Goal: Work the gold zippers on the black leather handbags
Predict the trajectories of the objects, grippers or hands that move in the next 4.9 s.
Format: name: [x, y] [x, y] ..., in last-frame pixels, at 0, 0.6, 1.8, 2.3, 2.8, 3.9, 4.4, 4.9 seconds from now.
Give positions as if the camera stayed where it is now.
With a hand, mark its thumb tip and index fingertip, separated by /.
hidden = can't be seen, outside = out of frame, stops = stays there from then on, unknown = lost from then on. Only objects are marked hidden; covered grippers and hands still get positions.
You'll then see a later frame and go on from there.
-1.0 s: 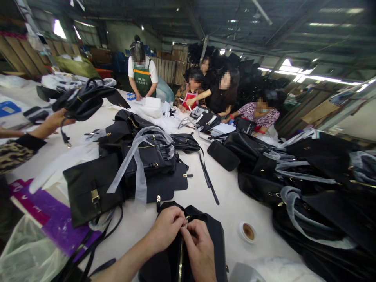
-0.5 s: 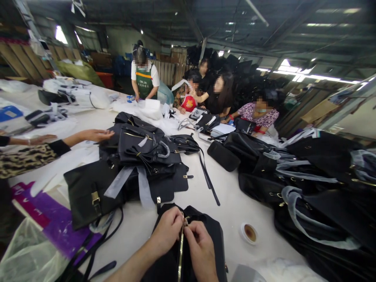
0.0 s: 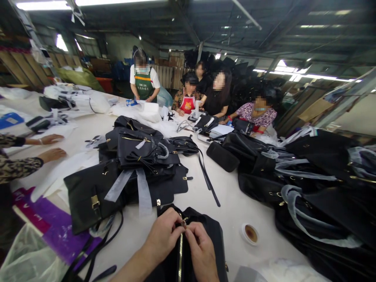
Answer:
black leather handbag with gold zipper: [184, 251] [186, 251] [177, 252] [176, 236] [175, 224] [174, 241] [172, 251] [171, 254]
left hand: [181, 227]/[183, 229] [179, 228]/[182, 234] [170, 221]/[171, 224] unknown
right hand: [188, 228]/[184, 238] [188, 229]/[185, 239] [172, 227]/[171, 237] unknown

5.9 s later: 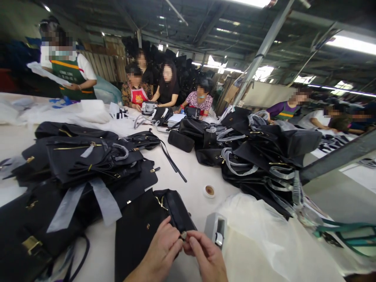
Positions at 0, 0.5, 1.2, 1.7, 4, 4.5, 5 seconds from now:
black leather handbag with gold zipper: [152, 233] [150, 235] [148, 237] [146, 237] [143, 245] [148, 239] [157, 222]
left hand: [182, 239]/[180, 253] [181, 242]/[176, 257] [178, 261]/[178, 276] [175, 254]/[176, 269] [121, 225]/[124, 234] [107, 211]/[107, 213] [129, 189]/[129, 188]
right hand: [191, 238]/[184, 235] [186, 237]/[186, 248] [189, 261]/[187, 271] [181, 248]/[184, 259] unknown

